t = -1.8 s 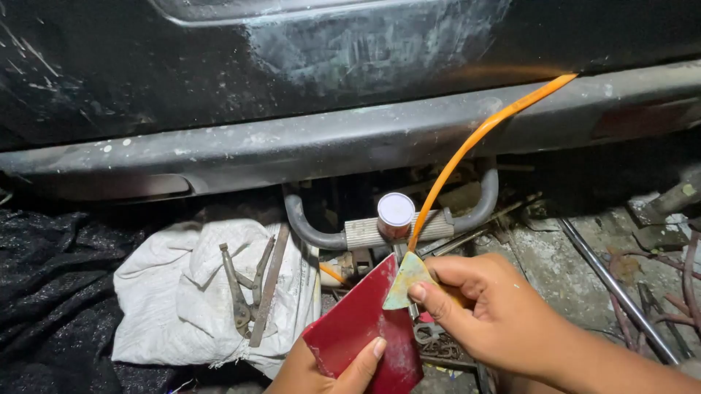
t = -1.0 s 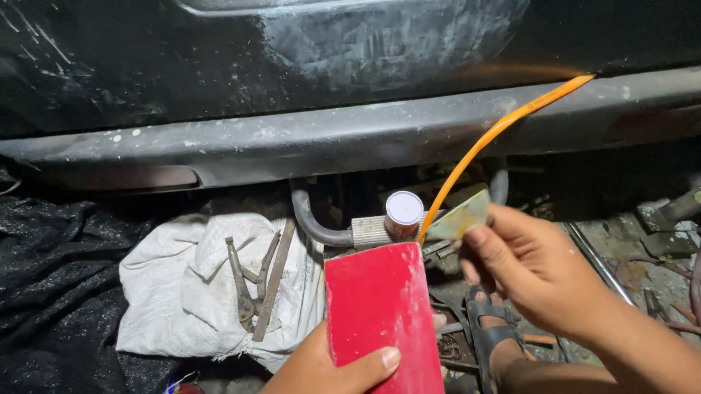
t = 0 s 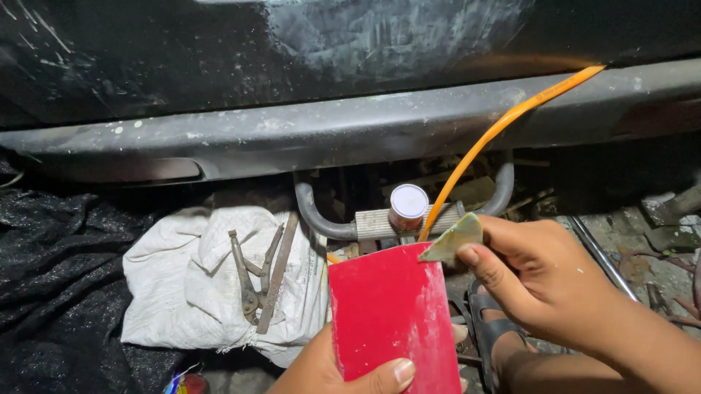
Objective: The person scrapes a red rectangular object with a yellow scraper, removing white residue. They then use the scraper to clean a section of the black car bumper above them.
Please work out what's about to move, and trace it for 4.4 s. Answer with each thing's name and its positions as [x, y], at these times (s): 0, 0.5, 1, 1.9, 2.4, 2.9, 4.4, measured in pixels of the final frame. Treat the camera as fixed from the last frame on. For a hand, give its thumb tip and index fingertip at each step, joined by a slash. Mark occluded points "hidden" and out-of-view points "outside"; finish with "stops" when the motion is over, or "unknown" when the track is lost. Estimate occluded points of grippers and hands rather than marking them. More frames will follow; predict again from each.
red rectangular plastic sheet: [392, 337] [387, 334] [376, 330] [370, 326] [367, 320] [353, 309] [285, 276]
yellow scraper: [459, 242] [448, 243] [429, 266] [426, 265] [426, 277] [482, 222] [430, 259]
left hand: [407, 364]/[430, 311] [402, 360]/[423, 303] [389, 340]/[397, 296] [382, 336]/[391, 295] [377, 331]/[382, 298] [352, 290]/[370, 269] [365, 287]/[361, 270]
right hand: [467, 252]/[478, 275] [453, 257]/[448, 270] [438, 273]/[445, 289] [434, 271]/[444, 283] [436, 284]/[453, 298] [487, 235]/[480, 261] [445, 251]/[440, 275]

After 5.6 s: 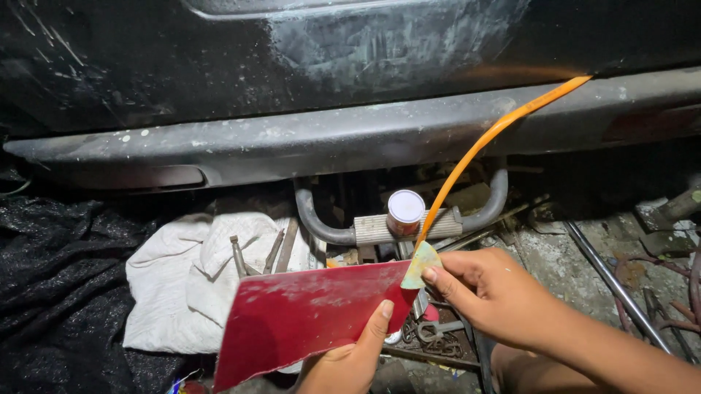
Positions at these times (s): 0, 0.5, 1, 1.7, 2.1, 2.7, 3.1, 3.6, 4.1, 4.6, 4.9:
red rectangular plastic sheet: [318, 315] [308, 254] [311, 264] [340, 273] [377, 285] [351, 276] [349, 273] [353, 270] [338, 257] [348, 264] [360, 276]
yellow scraper: [426, 267] [443, 267] [436, 268] [427, 279] [450, 226] [420, 249] [414, 252] [413, 262] [427, 253] [430, 286] [435, 285]
left hand: [388, 300]/[380, 299] [364, 286]/[361, 278] [376, 295]/[376, 291] [392, 313]/[393, 328] [396, 320]/[400, 302] [369, 288]/[373, 276] [370, 285]/[374, 277] [378, 286]/[377, 268] [374, 291]/[371, 275] [385, 308]/[378, 301] [391, 318]/[384, 316]
right hand: [433, 267]/[427, 295] [444, 272]/[481, 293] [435, 275]/[460, 301] [425, 283]/[436, 314] [460, 227]/[467, 270] [428, 262]/[427, 276] [423, 267]/[424, 280] [418, 282]/[406, 281] [440, 265]/[449, 275] [427, 289]/[441, 318] [432, 290]/[444, 320]

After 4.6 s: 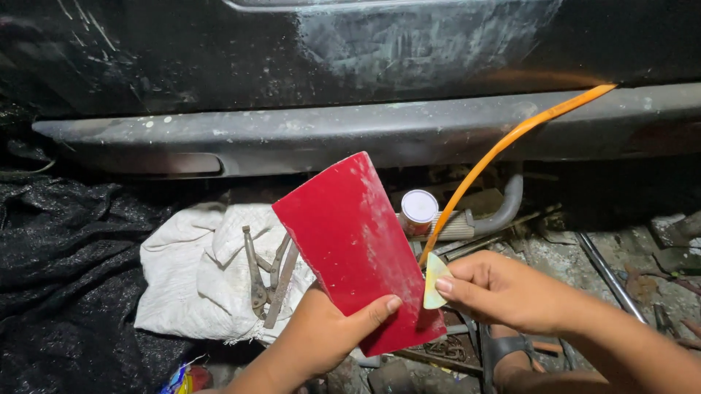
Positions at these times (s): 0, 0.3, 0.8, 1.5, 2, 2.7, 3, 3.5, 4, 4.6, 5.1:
red rectangular plastic sheet: [359, 256] [371, 268] [396, 281] [389, 286] [372, 268] [386, 268] [392, 273] [379, 273] [383, 273] [396, 287] [409, 301]
yellow scraper: [440, 282] [445, 282] [483, 219] [433, 257] [453, 241] [438, 258] [445, 249] [472, 215] [436, 238] [446, 233] [469, 209]
left hand: [395, 301]/[387, 294] [400, 311]/[392, 309] [415, 318]/[413, 295] [413, 329]/[414, 301] [393, 295]/[391, 279] [400, 303]/[401, 285] [410, 314]/[412, 299] [393, 287]/[395, 268] [397, 291]/[398, 272] [412, 312]/[411, 294] [420, 326]/[422, 309]
right hand: [437, 285]/[449, 315] [442, 286]/[453, 317] [489, 238]/[476, 254] [461, 282]/[440, 272] [461, 251]/[477, 274] [444, 264]/[464, 294] [452, 254]/[468, 287] [481, 225]/[478, 254] [454, 252]/[442, 265] [458, 245]/[460, 268] [479, 224]/[482, 252]

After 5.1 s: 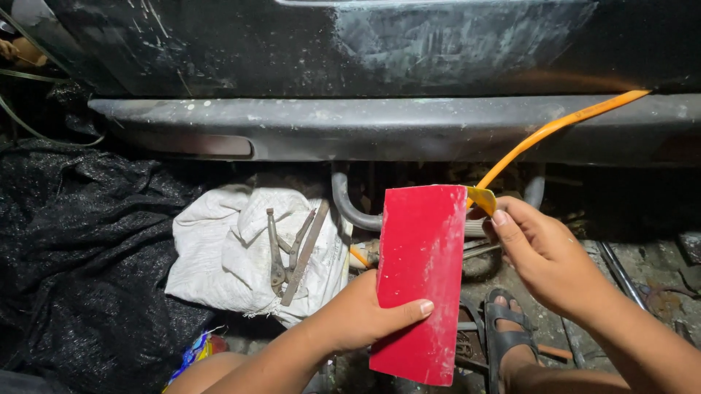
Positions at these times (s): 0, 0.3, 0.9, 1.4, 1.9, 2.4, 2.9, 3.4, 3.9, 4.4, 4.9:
red rectangular plastic sheet: [419, 283] [412, 275] [413, 282] [413, 282] [413, 284] [415, 288] [359, 238] [367, 240] [379, 253] [373, 247] [394, 253]
yellow scraper: [484, 201] [470, 225] [493, 197] [486, 196] [480, 199] [470, 206] [437, 288] [446, 247] [459, 222] [441, 264] [446, 239]
left hand: [429, 305]/[431, 292] [424, 296]/[423, 285] [424, 301]/[427, 291] [425, 301]/[431, 291] [424, 303]/[431, 293] [428, 304]/[432, 294] [368, 232]/[378, 233] [377, 241]/[384, 235] [380, 244]/[384, 241] [370, 237]/[380, 236] [409, 274]/[412, 274]
right hand: [493, 216]/[494, 243] [478, 236]/[457, 239] [498, 215]/[491, 207] [489, 217]/[491, 222] [483, 219]/[482, 221] [474, 224]/[466, 222] [449, 296]/[468, 306] [457, 262]/[483, 276] [470, 243]/[448, 238] [463, 272]/[444, 262] [453, 246]/[459, 273]

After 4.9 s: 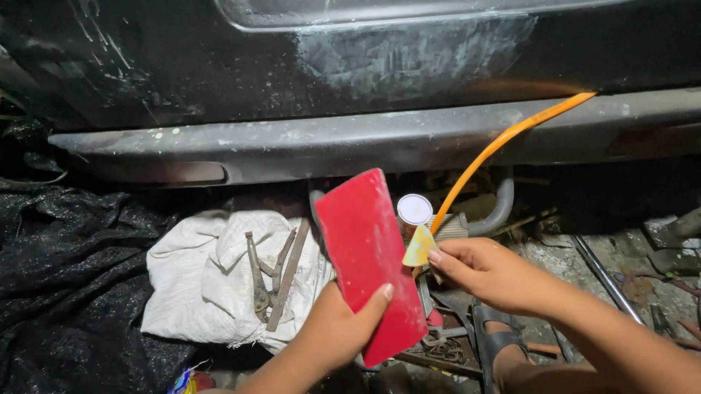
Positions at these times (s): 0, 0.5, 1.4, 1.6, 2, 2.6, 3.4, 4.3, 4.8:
red rectangular plastic sheet: [372, 267] [391, 277] [387, 287] [392, 292] [384, 299] [366, 288] [364, 287] [371, 295] [365, 285]
yellow scraper: [423, 248] [430, 241] [477, 184] [434, 224] [422, 227] [430, 229] [431, 263] [436, 269] [440, 266]
left hand: [388, 287]/[392, 287] [399, 307]/[395, 308] [397, 303]/[402, 294] [400, 303]/[407, 293] [388, 312]/[403, 295] [369, 297]/[383, 285] [367, 297]/[378, 281] [376, 307]/[385, 288] [370, 297]/[380, 281]
right hand: [429, 255]/[439, 281] [436, 247]/[450, 281] [484, 202]/[456, 211] [446, 234]/[428, 226] [431, 241]/[418, 239] [442, 242]/[421, 239] [437, 266]/[455, 287] [433, 288]/[473, 284] [439, 286]/[455, 291]

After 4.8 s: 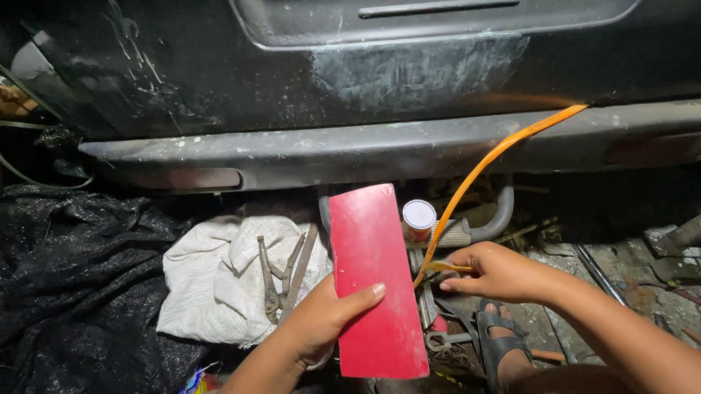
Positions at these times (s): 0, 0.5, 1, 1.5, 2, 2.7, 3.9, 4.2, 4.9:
red rectangular plastic sheet: [376, 281] [380, 277] [373, 254] [360, 253] [380, 242] [418, 236] [396, 218] [391, 229] [388, 238]
yellow scraper: [445, 267] [459, 253] [487, 302] [606, 242] [527, 231] [495, 231] [451, 206] [440, 207] [448, 222]
left hand: [381, 291]/[389, 279] [387, 272]/[395, 269] [372, 261]/[383, 255] [352, 234]/[355, 229] [383, 246]/[385, 244] [429, 245]/[425, 255] [378, 205]/[384, 201] [374, 209]/[382, 209] [370, 217]/[376, 218]
right hand: [444, 286]/[459, 291] [458, 269]/[455, 259] [517, 323]/[507, 304] [610, 275]/[591, 247] [506, 243]/[486, 247] [461, 247]/[465, 263] [440, 212]/[443, 235] [430, 214]/[428, 225] [441, 227]/[435, 222]

